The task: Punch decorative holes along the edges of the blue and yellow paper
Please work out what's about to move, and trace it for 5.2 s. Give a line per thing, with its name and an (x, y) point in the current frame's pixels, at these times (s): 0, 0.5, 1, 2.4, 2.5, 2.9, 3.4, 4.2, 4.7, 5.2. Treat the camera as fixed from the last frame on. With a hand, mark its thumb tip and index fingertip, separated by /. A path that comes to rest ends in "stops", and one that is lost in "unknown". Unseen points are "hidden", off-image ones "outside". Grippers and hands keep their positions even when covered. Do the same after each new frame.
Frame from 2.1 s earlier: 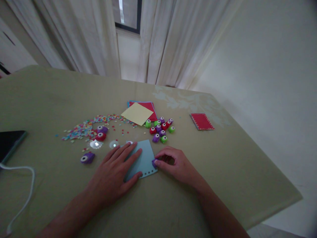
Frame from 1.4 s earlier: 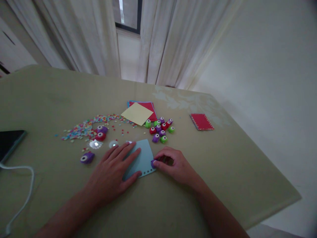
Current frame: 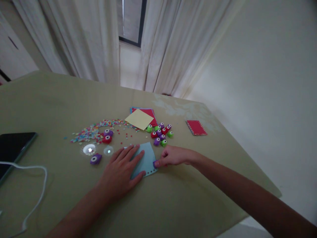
light blue paper square: (143, 161) (143, 161) (143, 161) (143, 161) (145, 165) (145, 164) (147, 163) (150, 164) stops
purple craft punch: (156, 164) (155, 164) (168, 158) (168, 138) stops
red craft punch: (107, 139) (107, 139) (107, 139) (162, 157) (160, 160) (159, 155) (159, 155) (156, 162) stops
right hand: (153, 166)/(166, 166) (151, 167)/(168, 166) (166, 156)/(172, 157) (163, 158)/(164, 156) (163, 158)/(165, 157) (161, 157)/(160, 154) (160, 157)/(162, 155) (158, 164)/(157, 161) stops

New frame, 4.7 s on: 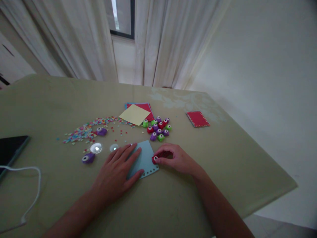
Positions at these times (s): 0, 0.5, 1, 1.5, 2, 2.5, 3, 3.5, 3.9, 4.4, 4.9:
left hand: (140, 168)/(142, 149) (140, 168)/(142, 149) (141, 168)/(142, 149) (146, 165)/(147, 147) (192, 152)/(192, 150) (187, 154)/(187, 154) (147, 161)/(154, 151) (141, 167)/(146, 153) stops
right hand: (153, 161)/(153, 159) (154, 160)/(154, 157) (153, 159)/(161, 155) (153, 159)/(161, 157) unknown

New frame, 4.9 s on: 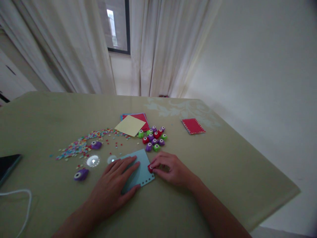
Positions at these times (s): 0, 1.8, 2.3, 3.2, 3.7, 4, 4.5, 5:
light blue paper square: (137, 170) (137, 170) (137, 170) (137, 168) (136, 169) (136, 169) (130, 161) (131, 163)
red craft punch: (151, 168) hidden hidden (151, 165) (162, 159) hidden hidden hidden
left hand: (136, 183)/(141, 164) (181, 161)/(174, 167) (185, 159)/(180, 155) (137, 177)/(140, 159) (137, 177)/(139, 158) (135, 176)/(136, 156) (131, 161)/(124, 145) (132, 161)/(125, 144)
right hand: (152, 170)/(149, 170) (129, 145)/(132, 157) unknown

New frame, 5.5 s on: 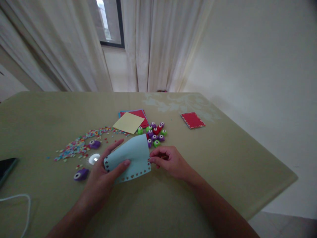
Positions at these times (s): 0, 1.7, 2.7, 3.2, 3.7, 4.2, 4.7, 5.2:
light blue paper square: (129, 159) (137, 167) (137, 174) (139, 170) (140, 170) (139, 167) (139, 167) (140, 169)
purple craft punch: (81, 175) (81, 175) (109, 160) (155, 160) (159, 156) (159, 160) (158, 160) (154, 163)
left hand: (132, 158)/(121, 141) (133, 166)/(135, 151) (117, 161)/(115, 156) (142, 179)/(141, 160) (139, 182)/(143, 162) (138, 175)/(139, 160) (139, 175)/(140, 161) (140, 180)/(142, 163)
right hand: (149, 160)/(149, 160) (112, 127)/(113, 130) (143, 172)/(141, 166) (151, 161)/(149, 157) (159, 150)/(157, 151) (157, 153)/(159, 155) (154, 154)/(159, 156) (147, 162)/(155, 161)

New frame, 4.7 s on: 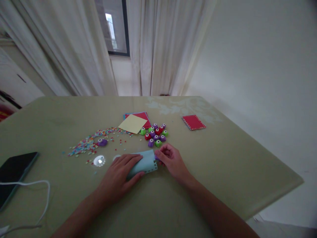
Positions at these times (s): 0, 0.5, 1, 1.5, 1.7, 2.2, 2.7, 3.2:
purple craft punch: (158, 156) (155, 160) (153, 164) stops
right hand: (154, 150)/(160, 154) (149, 158)/(156, 158) (145, 162)/(152, 162) (147, 161)/(151, 161) (147, 161)/(151, 161) (150, 166)/(149, 161) stops

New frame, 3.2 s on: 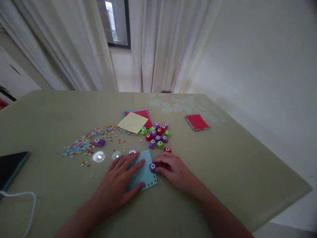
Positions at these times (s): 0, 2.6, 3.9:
purple craft punch: (100, 142) (100, 142) (102, 148)
left hand: (140, 179)/(146, 160) (157, 152)/(164, 146) (99, 149)/(100, 141)
right hand: (154, 169)/(151, 165) (140, 156)/(150, 169) (156, 155)/(152, 153)

